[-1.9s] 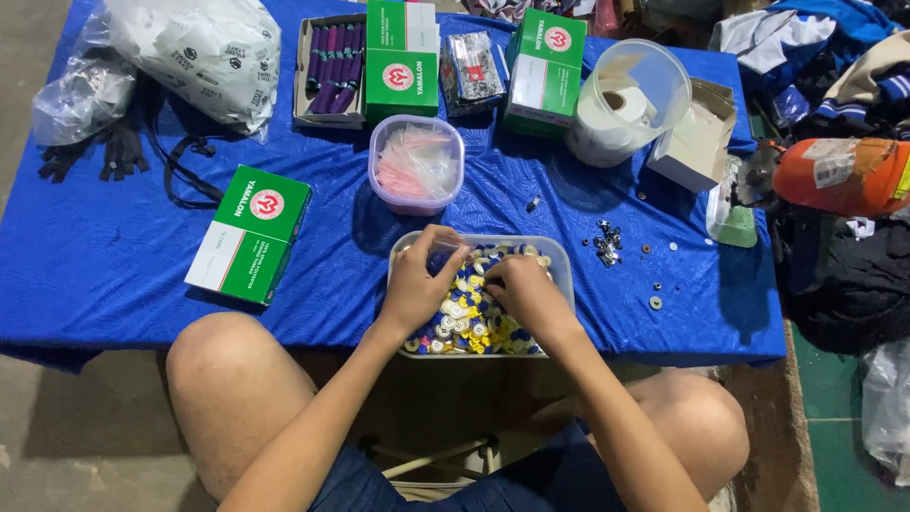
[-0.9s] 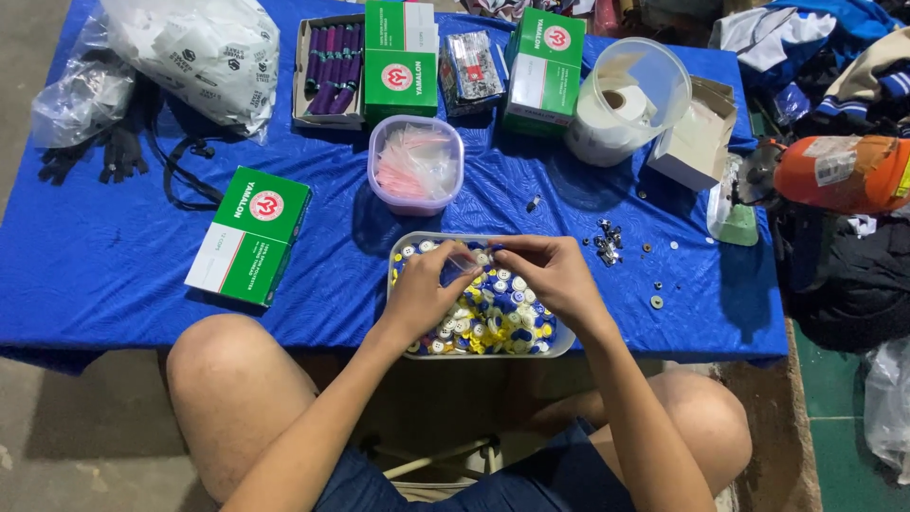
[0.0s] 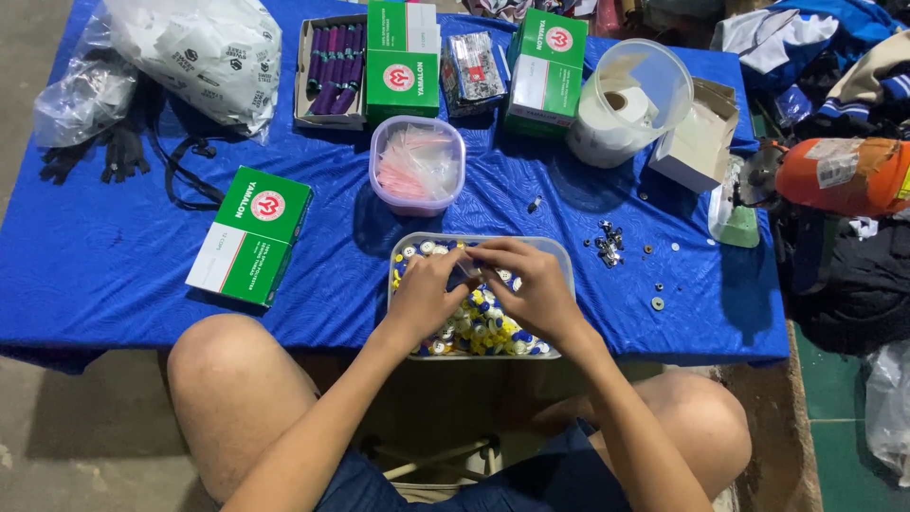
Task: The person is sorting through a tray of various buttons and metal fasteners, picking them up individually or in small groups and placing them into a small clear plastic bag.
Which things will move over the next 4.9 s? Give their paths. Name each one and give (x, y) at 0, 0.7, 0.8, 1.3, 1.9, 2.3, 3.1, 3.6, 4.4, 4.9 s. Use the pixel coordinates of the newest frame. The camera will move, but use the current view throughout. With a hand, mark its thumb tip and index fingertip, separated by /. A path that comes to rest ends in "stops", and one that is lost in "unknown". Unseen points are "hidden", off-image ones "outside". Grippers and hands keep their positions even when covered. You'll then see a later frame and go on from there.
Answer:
small clear plastic bag: (464, 272) (453, 263) (439, 254) (412, 240) (419, 243) (440, 258) (435, 259) (432, 257) (447, 261) (458, 274)
left hand: (470, 282)/(474, 264) (485, 262)/(473, 254) (475, 247)/(466, 249) (426, 218)/(422, 223) (443, 231)/(434, 227) (454, 261)/(439, 250) (456, 269)/(443, 252) (454, 262)/(440, 247) (470, 262)/(463, 247) (472, 289)/(472, 259)
right hand: (482, 271)/(466, 249) (495, 248)/(488, 241) (498, 260)/(494, 255) (487, 286)/(484, 268) (468, 281)/(470, 264) (457, 285)/(458, 262) (451, 279)/(455, 262) (469, 267)/(467, 251) (486, 253)/(481, 237) (477, 269)/(467, 246)

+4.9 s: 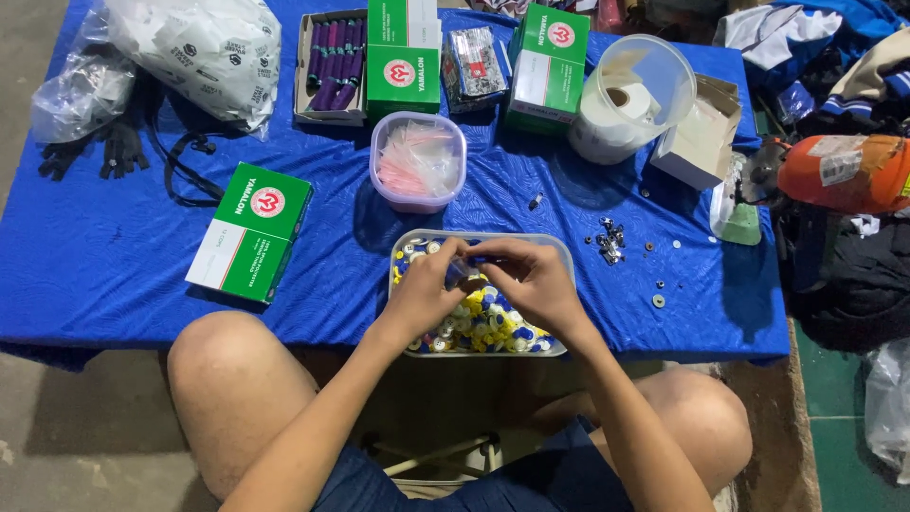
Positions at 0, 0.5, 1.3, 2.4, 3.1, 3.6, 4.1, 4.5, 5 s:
small clear plastic bag: (459, 272) (460, 272) (459, 272) (460, 271) (458, 273) (458, 273) (456, 263) (439, 255) (454, 270)
left hand: (474, 286)/(474, 256) (468, 280)/(475, 259) (481, 274)/(479, 257) (486, 279)/(487, 263) (481, 276)/(487, 269) (499, 268)/(488, 254) (481, 262)/(487, 260) (464, 239)/(474, 249) (482, 271)/(478, 263)
right hand: (478, 267)/(468, 244) (479, 270)/(465, 255) (477, 268)/(465, 258) (482, 268)/(469, 252) (478, 264)/(472, 259) (473, 265)/(465, 246) (499, 249)/(482, 226) (507, 313)/(498, 296) (497, 290)/(487, 278)

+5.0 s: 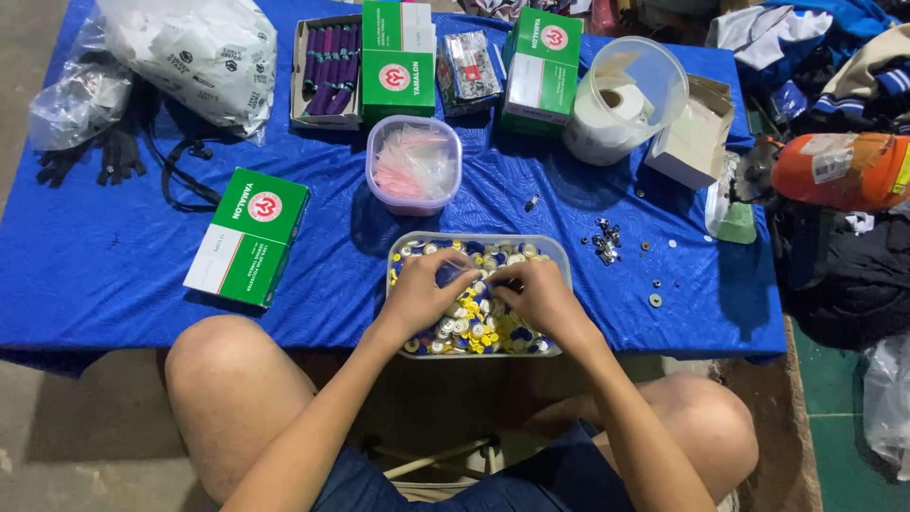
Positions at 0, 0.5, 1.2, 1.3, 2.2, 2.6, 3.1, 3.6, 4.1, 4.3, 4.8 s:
small clear plastic bag: (451, 272) (442, 264) (453, 275) (454, 278) (437, 259) (460, 275) (466, 273) (459, 274) (412, 248) (415, 251) (443, 265)
left hand: (479, 272)/(475, 265) (471, 265)/(472, 254) (472, 270)/(481, 265) (468, 273)/(479, 268) (460, 252)/(465, 245) (474, 290)/(470, 269) (478, 287)/(477, 255) (487, 285)/(480, 259) (390, 212)/(414, 214) (408, 215)/(425, 220) (470, 267)/(460, 248)
right hand: (494, 291)/(484, 279) (483, 266)/(479, 248) (486, 256)/(472, 256) (483, 259)/(469, 256) (505, 268)/(479, 239) (503, 272)/(472, 247) (489, 270)/(476, 241) (479, 274)/(468, 247) (497, 298)/(491, 280) (490, 300)/(483, 278) (480, 284)/(475, 268)

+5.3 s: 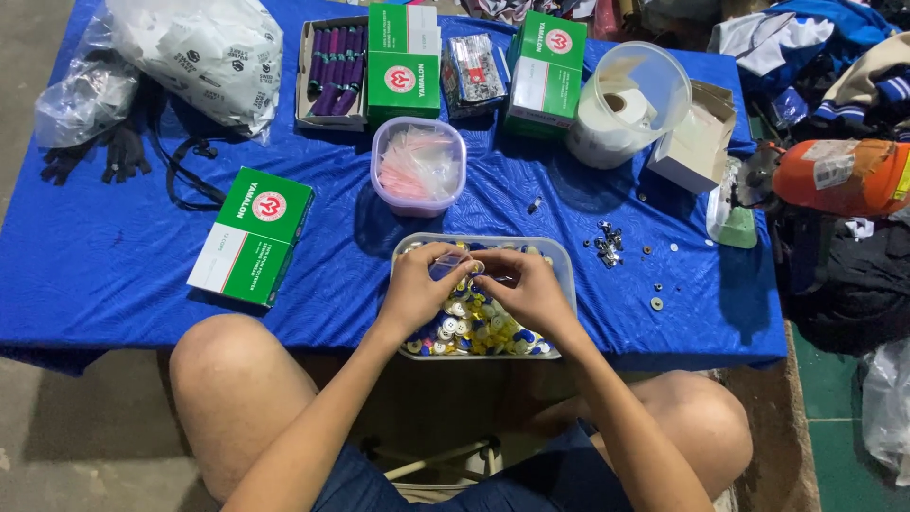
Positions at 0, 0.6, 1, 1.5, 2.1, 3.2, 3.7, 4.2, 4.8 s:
left hand: (474, 265)/(473, 255) (465, 251)/(463, 242) (454, 266)/(451, 260) (465, 273)/(464, 269) (470, 277)/(473, 264) (471, 269)/(475, 257) (467, 263)/(476, 252) (470, 264)/(472, 254) (474, 275)/(476, 268)
right hand: (470, 280)/(464, 251) (482, 270)/(480, 253) (493, 283)/(492, 271) (488, 294)/(483, 278) (479, 269)/(476, 257) (484, 268)/(472, 252) (489, 260)/(474, 256) (492, 253)/(474, 250) (482, 258)/(473, 250)

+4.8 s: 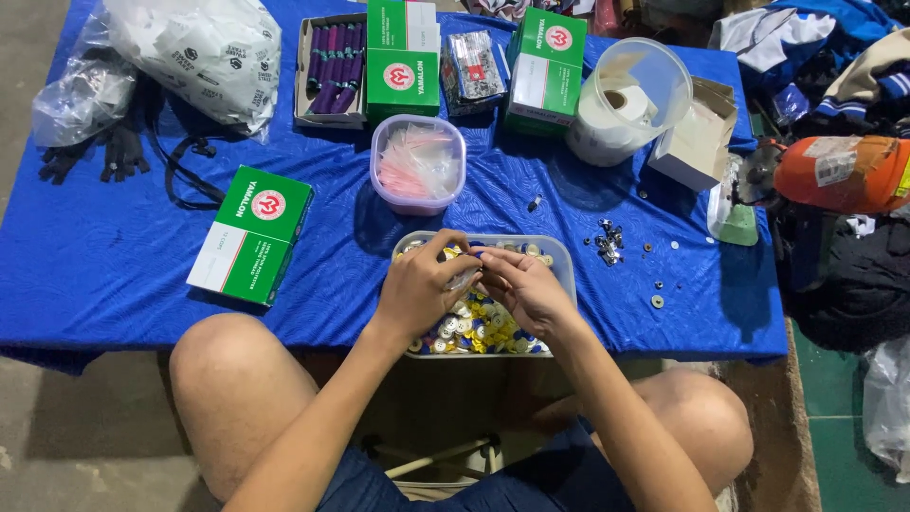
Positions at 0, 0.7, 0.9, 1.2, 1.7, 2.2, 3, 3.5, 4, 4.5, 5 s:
bunch of blue buttons: (481, 259) (480, 256) (481, 262) (481, 262) (480, 261) (483, 261) (484, 258) (502, 251) (487, 269) hidden hidden
left hand: (474, 274)/(476, 266) (472, 270)/(477, 265) (470, 269)/(478, 265) (472, 266)/(476, 262) (478, 276)/(477, 264) (474, 266)/(482, 258) (472, 266)/(479, 258) (485, 277)/(480, 256) (488, 296)/(479, 264) (482, 288)/(475, 257) (488, 288)/(477, 253)
right hand: (483, 256)/(473, 249) (485, 258)/(473, 251) (485, 261)/(473, 253) (484, 259)/(469, 253) (487, 258)/(470, 253) (490, 256)/(473, 248) (490, 254)/(471, 245) (507, 245)/(493, 235) (503, 282)/(473, 255) (488, 278)/(469, 253) (492, 270)/(473, 248)

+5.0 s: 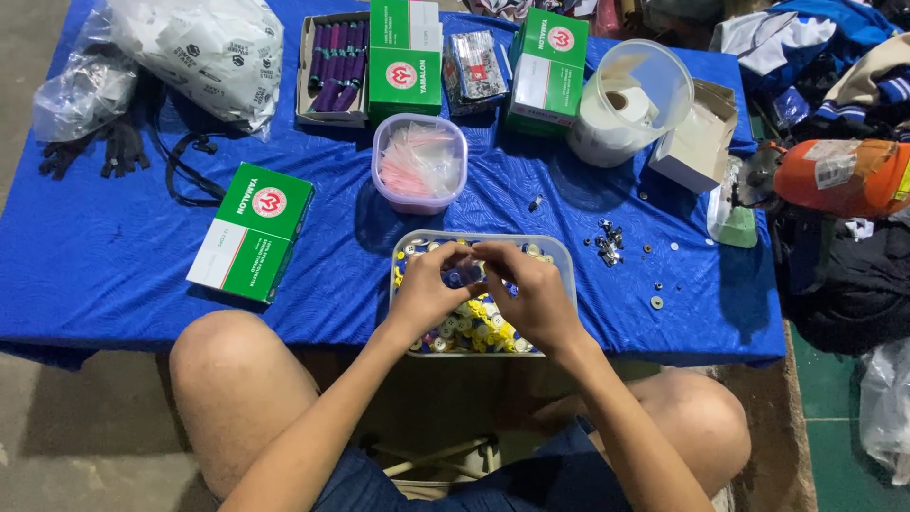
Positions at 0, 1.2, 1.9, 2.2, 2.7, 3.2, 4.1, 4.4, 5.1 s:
small clear plastic bag: (459, 274) (431, 250) (452, 270) (448, 270) (444, 267) (445, 269) (457, 272) stops
bunch of cream and blue buttons: hidden hidden (480, 270) (484, 269) (485, 264) (487, 267) (501, 249) (491, 260) (492, 258)
left hand: (488, 288)/(477, 252) (449, 227)/(456, 229) (472, 283)/(469, 265) (473, 273)/(474, 260) (473, 268)/(470, 258) (474, 273)/(471, 259) (481, 277)/(482, 254) (481, 292)/(483, 257) (497, 291)/(489, 259)
right hand: (493, 269)/(474, 247) (490, 304)/(485, 281) (476, 288)/(477, 280) (470, 294)/(469, 277) (475, 282)/(470, 268) (469, 287)/(471, 271) (486, 262)/(484, 250) (472, 275)/(473, 260) (480, 259)/(473, 247)

